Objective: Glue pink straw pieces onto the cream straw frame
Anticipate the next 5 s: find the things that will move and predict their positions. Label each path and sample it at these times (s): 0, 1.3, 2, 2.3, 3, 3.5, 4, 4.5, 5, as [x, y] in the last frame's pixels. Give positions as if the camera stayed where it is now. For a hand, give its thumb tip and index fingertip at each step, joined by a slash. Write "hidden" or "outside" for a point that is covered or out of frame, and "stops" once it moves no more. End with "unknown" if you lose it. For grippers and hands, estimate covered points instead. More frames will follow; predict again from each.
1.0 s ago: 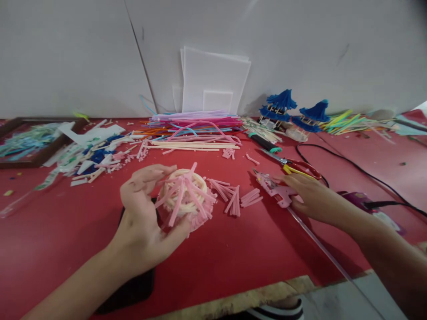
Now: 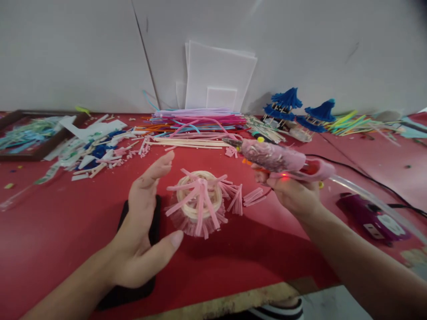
pink hot glue gun: [284, 162] [275, 205] [278, 206] [268, 210] [265, 212] [269, 207] [280, 219] [279, 220] [284, 221]
left hand: [180, 223]/[183, 176] [191, 194]/[195, 182] unknown
right hand: [263, 176]/[261, 173] [260, 208]/[254, 199] [265, 208]/[256, 201] [263, 211]/[252, 202] [261, 207]/[253, 204] [260, 207]/[252, 199] [277, 216]/[263, 207] [275, 219]/[265, 210] [280, 220]/[270, 211]

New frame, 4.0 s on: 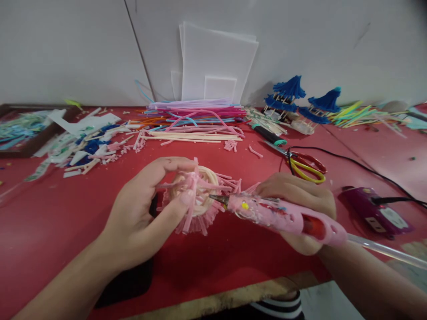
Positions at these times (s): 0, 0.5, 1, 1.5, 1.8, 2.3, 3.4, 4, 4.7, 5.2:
pink hot glue gun: hidden [276, 218] [283, 218] [294, 194] [279, 186] [298, 186] stops
short pink straw piece: hidden hidden hidden hidden hidden hidden [219, 139] [232, 149] [222, 165] [220, 163]
left hand: [183, 189]/[192, 167] [183, 191]/[192, 170] [183, 189]/[191, 170] [176, 179]/[190, 168] [172, 176]/[185, 169] [150, 164]/[165, 158] unknown
right hand: [276, 212]/[262, 204] [274, 216]/[264, 206] [279, 217]/[269, 207] [286, 196]/[282, 183] [296, 188]/[281, 177] [250, 191]/[247, 192] [222, 143]/[223, 146] [227, 159]/[241, 164] [260, 172]/[251, 190] [242, 182]/[233, 185]

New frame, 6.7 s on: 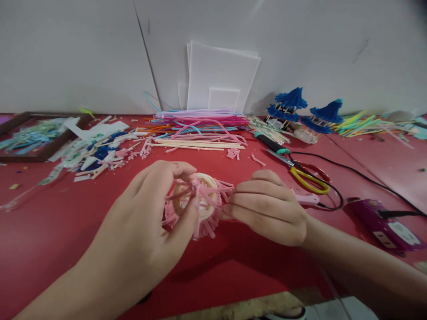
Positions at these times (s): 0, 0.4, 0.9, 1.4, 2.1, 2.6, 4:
short pink straw piece: [213, 201] [213, 191] [213, 190] [214, 197] [211, 198] [210, 210] hidden
left hand: [188, 197]/[191, 179] [200, 202]/[195, 181] [201, 201]/[197, 182] [192, 190]/[196, 180] [191, 189]/[197, 192] [193, 190]/[197, 195] [108, 152]/[140, 203]
right hand: [233, 212]/[228, 211] [232, 207]/[225, 207] [223, 201]/[228, 211] [220, 209]/[223, 219] [215, 218]/[216, 219] [214, 226]/[209, 211] [217, 199]/[213, 201]

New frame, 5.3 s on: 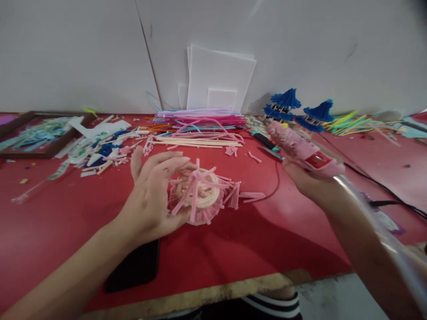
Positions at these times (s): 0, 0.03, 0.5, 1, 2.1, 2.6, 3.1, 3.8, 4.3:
pink hot glue gun: [304, 151] [300, 151] [267, 192] [257, 211] hidden [272, 210] [273, 210] [273, 212] [293, 199]
left hand: [191, 198]/[190, 164] [194, 200]/[191, 165] [204, 227]/[189, 182] [207, 228]/[189, 177] [207, 232]/[192, 176] [196, 213]/[182, 163] [194, 210]/[182, 164] [189, 206]/[182, 165] [187, 206]/[182, 166]
right hand: [285, 163]/[286, 161] [280, 163]/[280, 162] [249, 197]/[245, 196] [252, 202]/[244, 198] unknown

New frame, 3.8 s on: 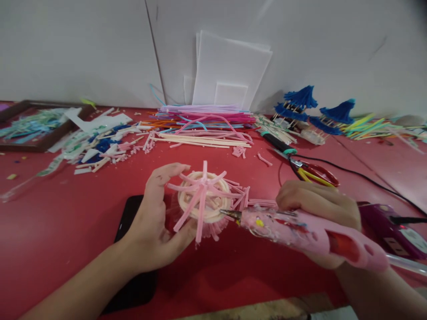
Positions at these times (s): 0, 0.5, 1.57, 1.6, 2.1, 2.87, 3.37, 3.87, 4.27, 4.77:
pink hot glue gun: [304, 235] [331, 221] [301, 191] stops
short pink straw piece: hidden hidden hidden hidden [287, 152] [256, 166] [279, 141] [227, 196] [221, 204] [220, 202]
left hand: [192, 215]/[187, 168] [191, 215]/[187, 168] [174, 218]/[173, 165] [171, 218]/[169, 164] [267, 147]/[252, 137] [215, 134]/[217, 153] [180, 104]/[176, 111] [163, 130]/[151, 149] [171, 155]/[167, 166] [192, 204]/[195, 180]
right hand: [290, 221]/[287, 219] [300, 206]/[293, 201] [263, 202]/[260, 205] [264, 201]/[260, 205] [306, 140]/[278, 152] [242, 191]/[285, 187] unknown

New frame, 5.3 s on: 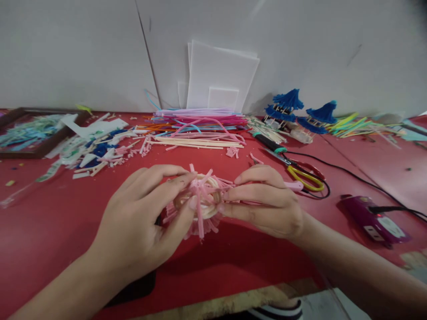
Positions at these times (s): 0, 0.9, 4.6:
pink hot glue gun: [286, 184] [286, 184] [300, 149]
right hand: [228, 208]/[220, 212] [205, 191]/[208, 193] [280, 168]/[274, 165]

